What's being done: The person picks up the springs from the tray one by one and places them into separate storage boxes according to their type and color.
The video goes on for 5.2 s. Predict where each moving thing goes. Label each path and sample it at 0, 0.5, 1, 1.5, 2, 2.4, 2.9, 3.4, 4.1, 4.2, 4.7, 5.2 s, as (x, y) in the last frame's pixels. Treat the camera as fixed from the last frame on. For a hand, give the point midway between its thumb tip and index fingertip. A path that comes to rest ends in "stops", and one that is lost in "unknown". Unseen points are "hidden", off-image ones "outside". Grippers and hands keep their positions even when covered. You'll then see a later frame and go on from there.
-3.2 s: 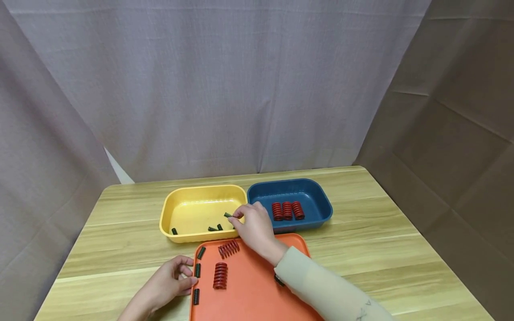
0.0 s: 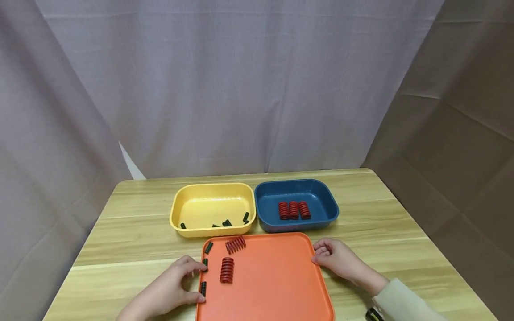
small dark green spring: (203, 289) (203, 289) (203, 287) (203, 286) (197, 266) (195, 244) (192, 226) (194, 218) (202, 221) (203, 221) (209, 224) (209, 224)
left hand: (218, 281) (220, 281) (218, 286) (217, 287) (211, 269) (208, 245) (204, 226) (206, 217) (206, 216) (206, 216) (217, 235) (232, 259)

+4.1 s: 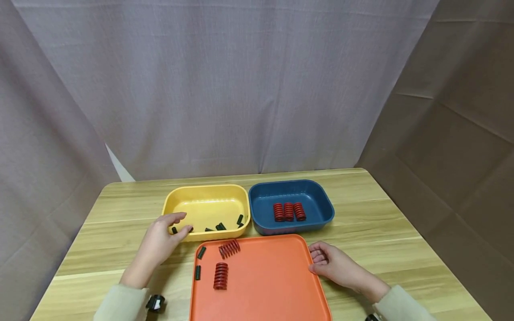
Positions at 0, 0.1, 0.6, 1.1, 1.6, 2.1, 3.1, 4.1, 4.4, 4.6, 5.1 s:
large red spring: (221, 276) (221, 276) (221, 276) (221, 276) (221, 276) (219, 276) (217, 276) (229, 246) (241, 238) (252, 234) (263, 214)
left hand: (198, 219) (199, 220) (211, 240) (226, 265) (233, 271) (232, 274) (230, 274) (242, 246) (253, 237) (263, 232) (274, 212)

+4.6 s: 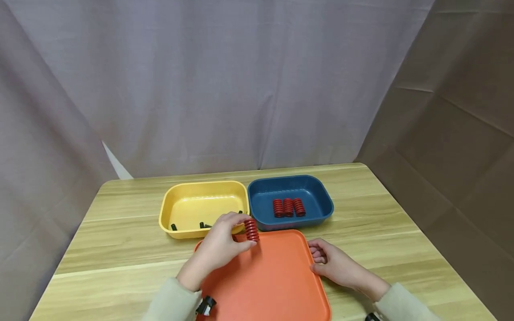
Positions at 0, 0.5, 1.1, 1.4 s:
large red spring: (251, 231) (263, 210) stops
left hand: (263, 228) (273, 209) stops

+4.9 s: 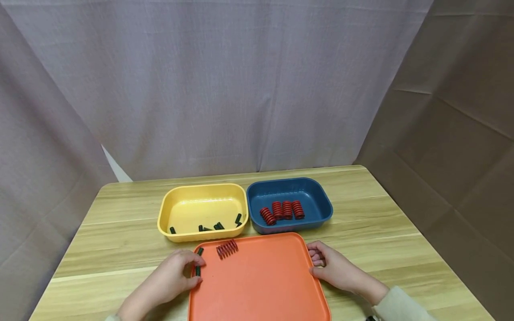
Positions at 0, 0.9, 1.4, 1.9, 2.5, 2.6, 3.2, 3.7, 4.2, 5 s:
small dark green spring: (198, 270) (189, 218) (182, 215) (183, 217) (175, 224) stops
left hand: (213, 270) (203, 218) (196, 213) (196, 214) (198, 215) (199, 216) (219, 241) (231, 252) stops

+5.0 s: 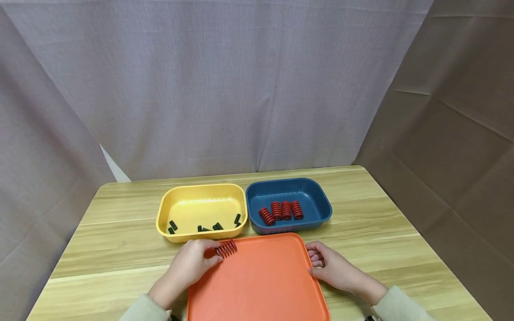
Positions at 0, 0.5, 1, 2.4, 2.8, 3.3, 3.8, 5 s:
large red spring: (226, 250) (225, 254) (227, 255) (260, 205) (260, 212) (260, 217) stops
left hand: (230, 251) (230, 254) (232, 255) (267, 207) (268, 208) (260, 209) (236, 219) (215, 252)

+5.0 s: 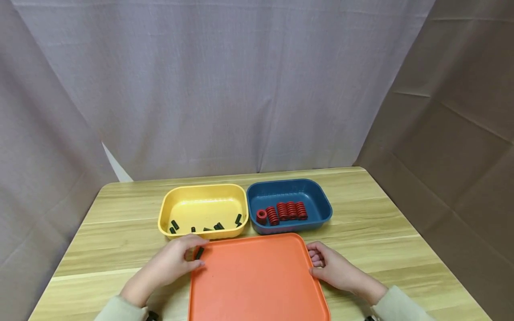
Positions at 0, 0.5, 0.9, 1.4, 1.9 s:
small dark green spring: (198, 253) (199, 253) (199, 253) (203, 253) (201, 230)
left hand: (217, 251) (215, 251) (216, 252) (218, 250) (215, 231)

